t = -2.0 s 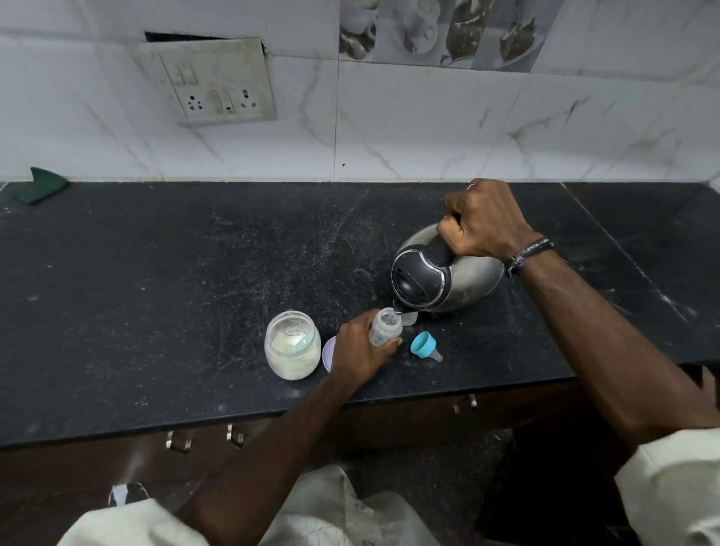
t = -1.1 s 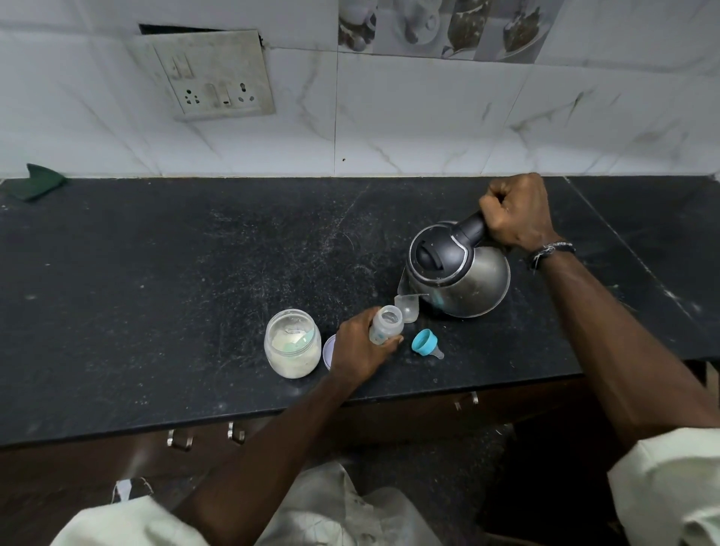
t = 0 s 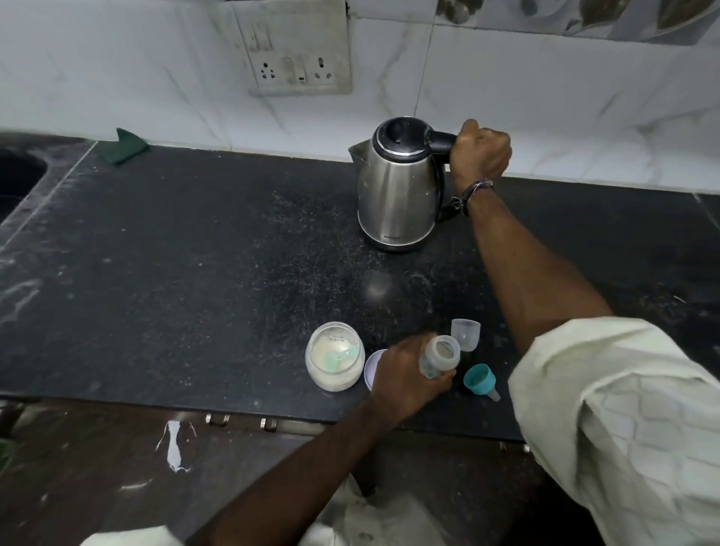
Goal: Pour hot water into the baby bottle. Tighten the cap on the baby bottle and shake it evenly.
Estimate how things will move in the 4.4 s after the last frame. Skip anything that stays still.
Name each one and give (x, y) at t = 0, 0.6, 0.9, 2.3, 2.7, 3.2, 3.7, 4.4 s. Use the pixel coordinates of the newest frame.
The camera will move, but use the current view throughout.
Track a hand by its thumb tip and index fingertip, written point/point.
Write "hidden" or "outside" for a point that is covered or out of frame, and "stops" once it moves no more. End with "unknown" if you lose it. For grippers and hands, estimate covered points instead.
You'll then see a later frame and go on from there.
blue screw ring with nipple: (481, 381) (481, 381) (481, 381) (473, 342) (443, 344) stops
right hand: (470, 130)/(466, 157) (454, 142)/(452, 161) (464, 144)/(458, 162) (460, 364)/(472, 337) (446, 366)/(445, 336) (432, 355)/(454, 331) (444, 374)/(435, 343) (441, 364)/(446, 336)

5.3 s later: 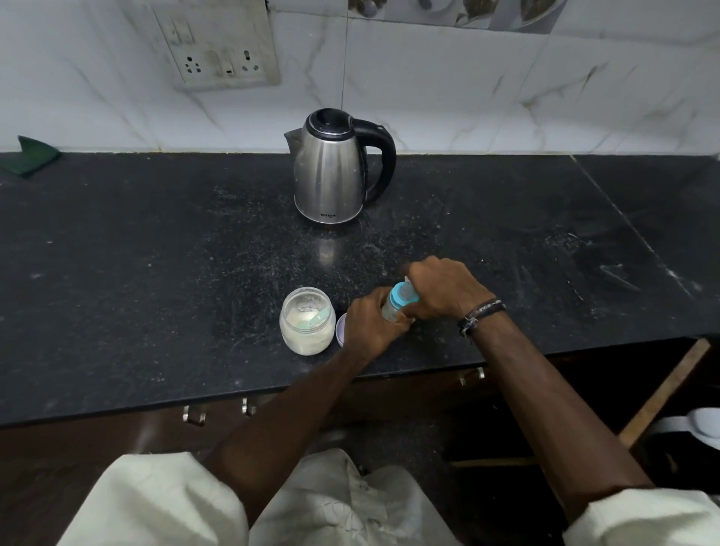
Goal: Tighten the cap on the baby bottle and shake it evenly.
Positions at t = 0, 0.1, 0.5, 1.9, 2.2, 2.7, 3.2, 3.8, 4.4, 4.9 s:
right hand: (397, 311)/(411, 279) (404, 310)/(403, 277) (391, 300)/(414, 283) (386, 295)/(413, 282) (392, 298)/(413, 292) (393, 299)/(413, 293) (403, 307)/(404, 289) (409, 313)/(406, 288) (399, 312)/(410, 287) (408, 315)/(404, 285)

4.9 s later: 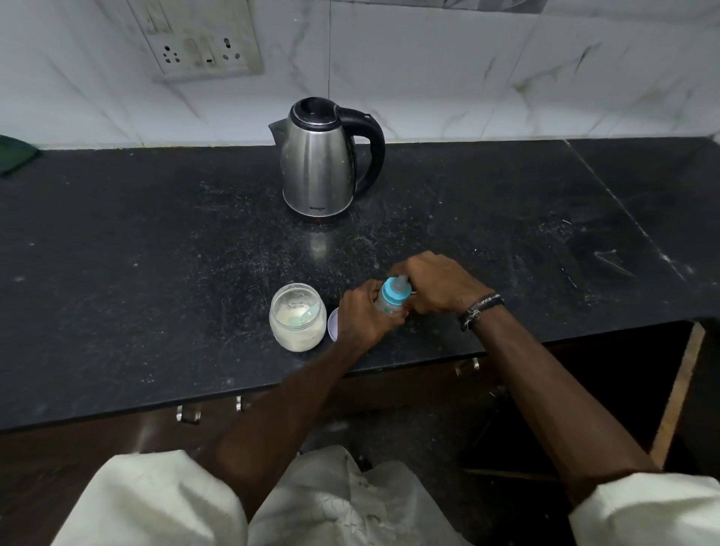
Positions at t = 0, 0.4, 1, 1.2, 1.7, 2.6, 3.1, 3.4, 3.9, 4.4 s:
clear plastic bottle cap: (402, 270) (402, 270) (402, 270) (402, 270) (402, 270) (409, 273) (425, 245) (401, 284) (394, 291) (397, 289)
left hand: (405, 313)/(385, 287) (406, 314)/(384, 290) (405, 314)/(387, 290) (408, 313)/(386, 292) (404, 313)/(385, 295) (409, 314)/(385, 290) (408, 315)/(385, 289) (409, 314)/(384, 290) (406, 308)/(383, 290) (429, 335)/(379, 240)
right hand: (400, 309)/(396, 278) (397, 306)/(394, 272) (390, 307)/(399, 277) (380, 299)/(405, 283) (380, 294)/(404, 277) (401, 269)/(425, 276) (418, 254)/(426, 222) (408, 299)/(390, 268) (399, 302)/(386, 275) (399, 303)/(386, 272)

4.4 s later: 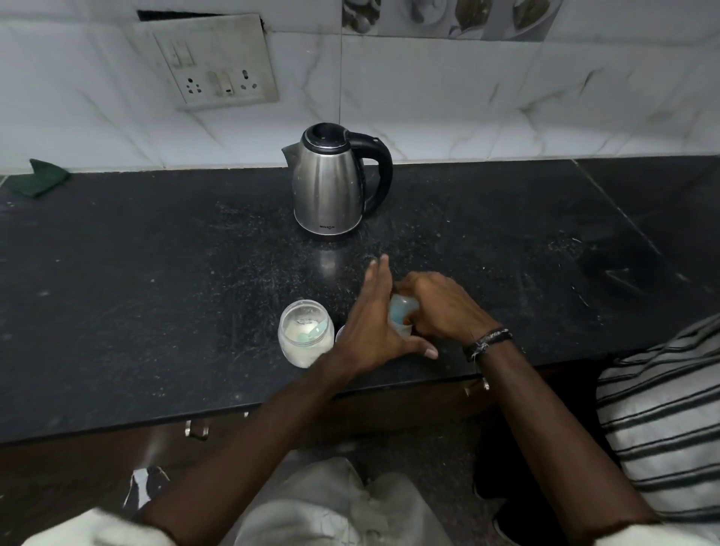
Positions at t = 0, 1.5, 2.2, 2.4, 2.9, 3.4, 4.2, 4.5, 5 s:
clear baby bottle: (399, 325) (383, 289) (372, 272) (374, 274) (379, 293) (377, 293) (385, 294) (379, 287) (383, 275)
blue screw ring with nipple: (399, 313) (407, 253) (396, 236) (396, 239) (384, 258) (387, 254) (389, 259) (395, 249) (405, 242)
clear plastic bottle cap: (404, 306) (417, 238) (407, 221) (407, 224) (386, 239) (392, 235) (391, 241) (402, 233) (415, 228)
left hand: (435, 353)/(386, 258) (234, 327)/(209, 312) stops
right hand: (406, 320)/(392, 290) (385, 278)/(390, 273) (372, 264)/(378, 258) (372, 267)/(380, 260) (367, 281)/(377, 270) (372, 290)/(377, 276) (373, 287)/(381, 272) (376, 280)/(381, 273) (381, 276)/(387, 266)

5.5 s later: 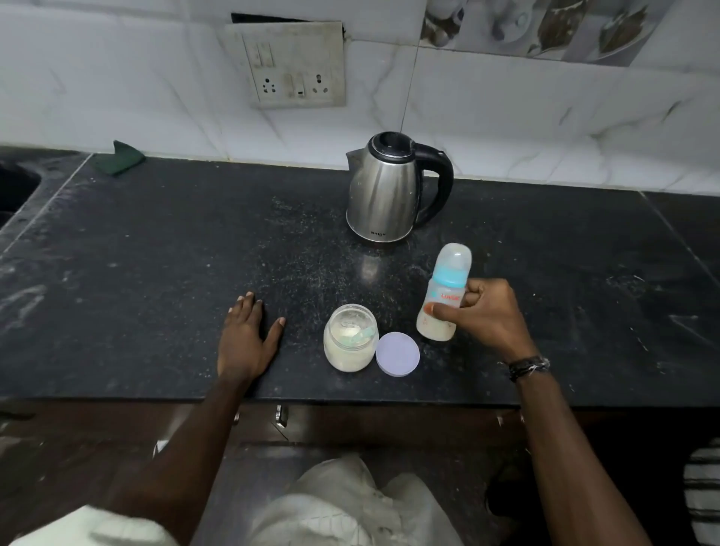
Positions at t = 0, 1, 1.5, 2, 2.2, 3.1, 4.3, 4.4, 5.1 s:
clear baby bottle: (441, 312) (445, 296) (443, 311) (442, 316) (445, 302) (443, 302) (437, 314) (431, 313) (432, 319)
blue screw ring with nipple: (449, 277) (470, 264) (456, 276) (453, 281) (468, 271) (464, 269) (447, 279) (447, 277) (442, 283)
clear plastic bottle cap: (453, 259) (480, 251) (462, 260) (458, 264) (477, 256) (475, 255) (453, 262) (454, 259) (447, 265)

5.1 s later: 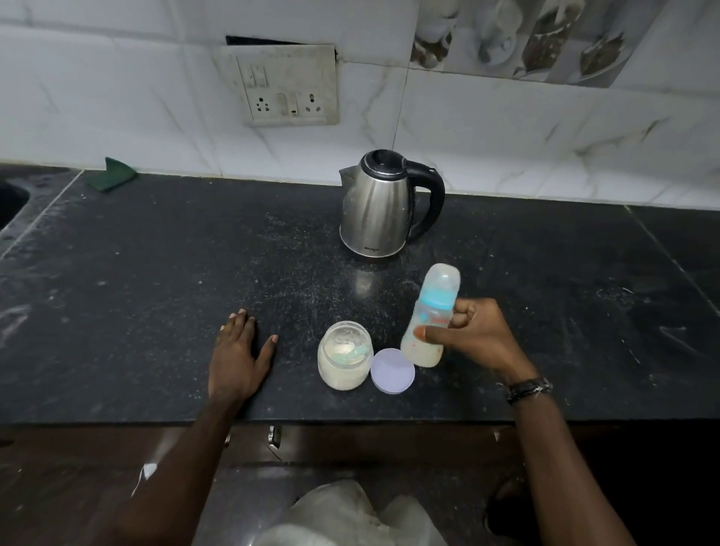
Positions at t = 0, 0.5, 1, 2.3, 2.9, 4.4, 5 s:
clear baby bottle: (428, 335) (427, 325) (428, 333) (443, 330) (428, 333) (433, 336) (427, 325)
blue screw ring with nipple: (436, 298) (447, 292) (443, 296) (451, 291) (434, 294) (439, 302) (447, 292)
clear plastic bottle cap: (441, 280) (457, 276) (448, 281) (456, 274) (436, 278) (442, 285) (456, 279)

